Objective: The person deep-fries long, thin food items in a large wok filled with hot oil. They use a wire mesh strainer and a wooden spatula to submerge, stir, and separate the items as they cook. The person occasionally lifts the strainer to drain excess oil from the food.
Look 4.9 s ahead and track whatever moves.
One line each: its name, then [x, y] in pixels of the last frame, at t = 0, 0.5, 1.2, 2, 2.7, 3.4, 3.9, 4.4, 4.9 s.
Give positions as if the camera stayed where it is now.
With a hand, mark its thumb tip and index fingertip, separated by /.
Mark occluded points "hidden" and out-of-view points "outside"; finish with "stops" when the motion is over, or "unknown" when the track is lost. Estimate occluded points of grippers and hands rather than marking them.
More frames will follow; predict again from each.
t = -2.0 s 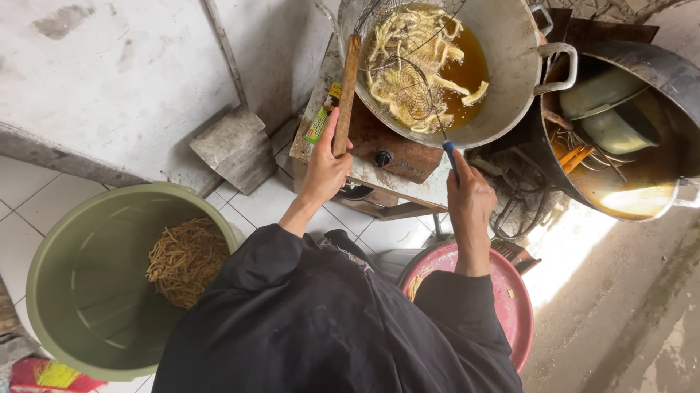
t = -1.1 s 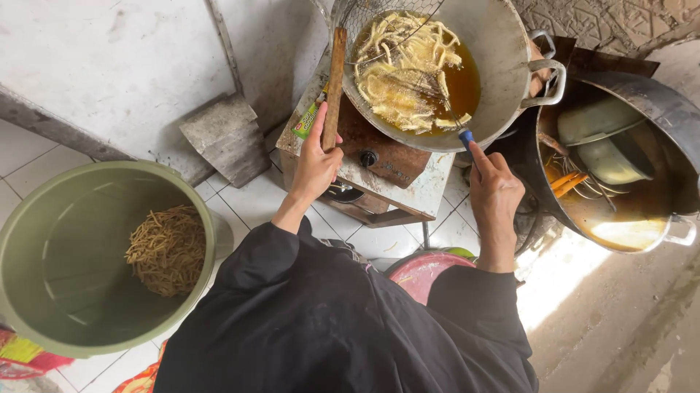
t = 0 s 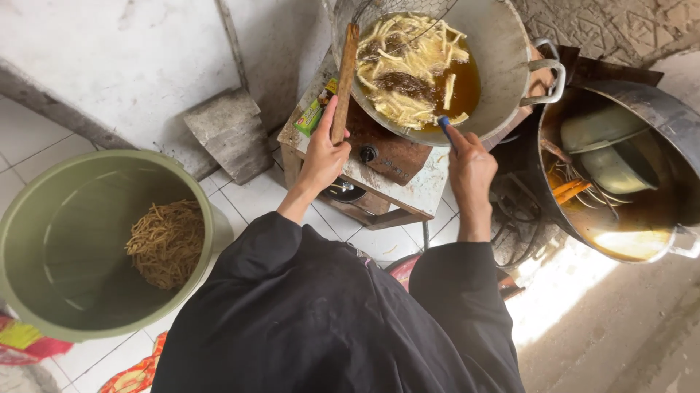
wire mesh strainer with wooden handle: [357, 24] [359, 20] [350, 5] [344, 1] [362, 17] [376, 30] [364, 30] [359, 36] [358, 38]
spiral wire skimmer with blue handle: [429, 104] [429, 93] [517, 62] [443, 95] [445, 112] [440, 113] [447, 104] [450, 106] [433, 109]
left hand: [343, 146]/[333, 98] [342, 145]/[332, 95] [341, 129]/[331, 81] [336, 125]/[325, 78] [340, 142]/[334, 92] [343, 154]/[341, 105] [338, 154]/[334, 106] [333, 156]/[328, 108] [333, 158]/[329, 110]
right hand: [451, 148]/[446, 132] [450, 134]/[444, 119] [518, 103]/[529, 93] [459, 132]/[466, 116] [459, 177]/[465, 160] [457, 180]/[464, 162] [461, 169]/[468, 149] [460, 166]/[468, 149] [449, 168]/[454, 151]

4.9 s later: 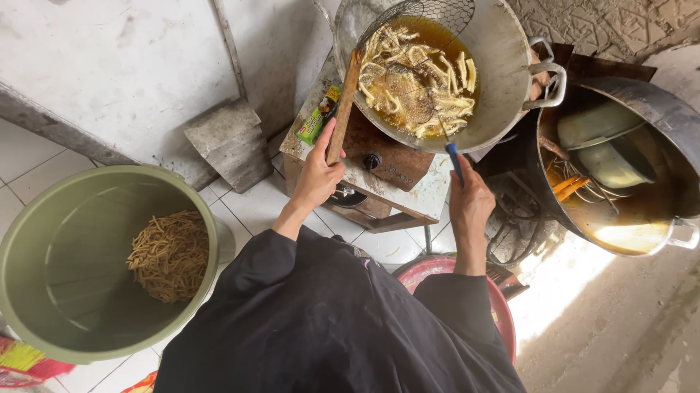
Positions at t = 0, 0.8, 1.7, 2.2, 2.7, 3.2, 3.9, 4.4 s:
wire mesh strainer with wooden handle: [361, 48] [360, 52] [360, 53] [361, 52] [361, 53] [356, 46] [392, 72] [383, 64]
spiral wire skimmer with blue handle: [436, 116] [458, 106] [445, 113] [432, 123] [435, 120] [444, 130] [451, 74] [447, 86]
left hand: [338, 168]/[333, 120] [337, 169]/[332, 122] [338, 168]/[332, 122] [337, 169]/[332, 122] [337, 168]/[332, 122] [339, 165]/[327, 119] [366, 153]/[371, 136] [358, 151]/[362, 134]
right hand: [453, 175]/[458, 157] [463, 166]/[472, 150] [458, 168]/[465, 150] [449, 178]/[455, 162] [450, 171]/[455, 159] [474, 171]/[472, 164] [454, 146]/[460, 123] [455, 156]/[463, 133]

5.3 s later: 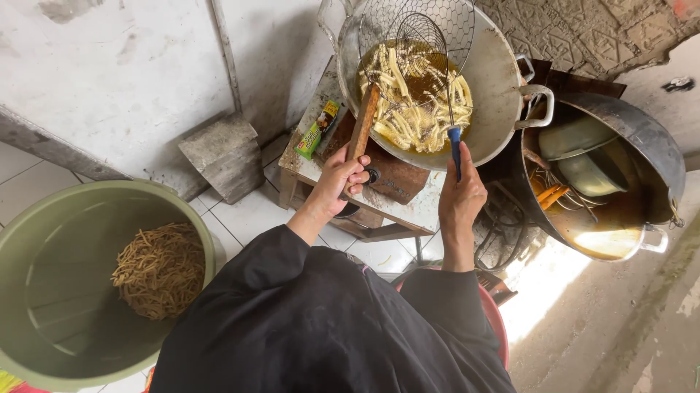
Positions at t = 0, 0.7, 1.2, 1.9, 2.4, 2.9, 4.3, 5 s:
spiral wire skimmer with blue handle: [447, 87] [450, 95] [440, 98] [445, 101] [455, 91] [448, 113] [455, 101] [449, 106]
left hand: [363, 169]/[364, 139] [369, 178]/[368, 146] [376, 180]/[370, 144] [372, 181]/[368, 145] [370, 177]/[369, 143] [366, 172]/[364, 138] stops
right hand: [451, 161]/[463, 143] [445, 168]/[456, 149] [427, 172]/[443, 151] [440, 166]/[451, 148] [452, 169]/[463, 143] [444, 195]/[456, 170] [455, 174]/[465, 148] [453, 178]/[463, 154]

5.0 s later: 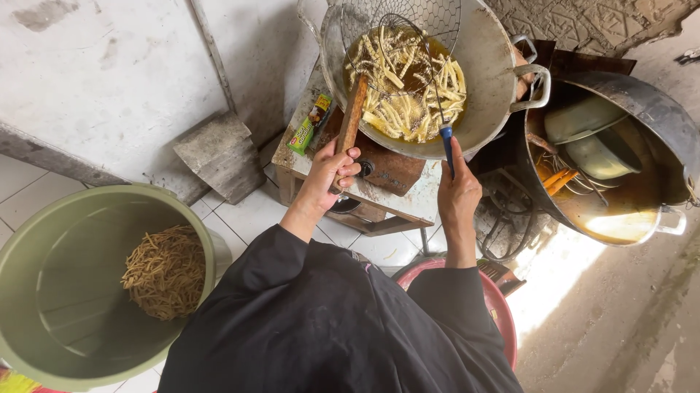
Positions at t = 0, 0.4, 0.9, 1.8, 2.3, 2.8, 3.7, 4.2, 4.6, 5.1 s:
wire mesh strainer with wooden handle: [369, 66] [367, 66] [368, 66] [363, 66] [362, 57] [354, 57] [346, 55] [351, 48] [357, 31] [395, 37]
spiral wire skimmer with blue handle: [435, 90] [441, 87] [432, 91] [430, 83] [431, 76] [425, 83] [422, 90] [432, 88] [463, 83] [468, 106]
left hand: [353, 162]/[355, 132] [352, 163]/[353, 133] [352, 163]/[353, 132] [349, 167]/[347, 132] [347, 168]/[342, 125] [336, 163]/[331, 122] [329, 166]/[324, 122] [336, 166]/[330, 118] [346, 159]/[332, 113] [350, 162]/[352, 113]
right hand: [443, 165]/[452, 139] [445, 165]/[456, 139] [440, 165]/[450, 139] [437, 155]/[445, 128] [446, 150]/[453, 121] [444, 160]/[446, 128] [437, 167]/[440, 133] [445, 163]/[453, 131] [458, 164]/[473, 136] [466, 171]/[479, 149]

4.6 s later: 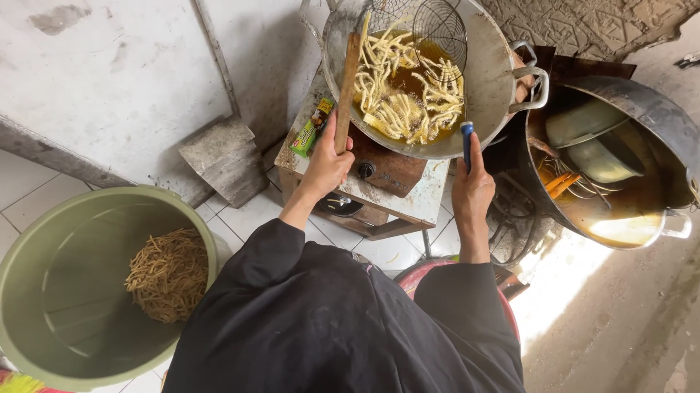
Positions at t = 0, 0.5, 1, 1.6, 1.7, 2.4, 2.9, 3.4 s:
wire mesh strainer with wooden handle: [359, 33] [395, 38] [363, 34] [348, 43] [347, 40] [352, 51] [371, 75] [366, 72]
spiral wire skimmer with blue handle: [463, 83] [468, 106] [430, 123] [445, 132] [453, 127] [485, 106] [440, 83] [447, 103]
left hand: [348, 158]/[334, 113] [352, 161]/[353, 112] [338, 162]/[330, 115] [343, 157]/[329, 114] [344, 157]/[329, 113] [350, 154]/[336, 115] [357, 155]/[360, 135] [356, 155]/[356, 140]
right hand: [459, 163]/[473, 135] [467, 170]/[480, 149] [458, 151]/[458, 145] [485, 164]/[479, 161] [491, 163]/[487, 158] [522, 149]/[517, 142] [448, 153]/[455, 126] [456, 182]/[465, 157]

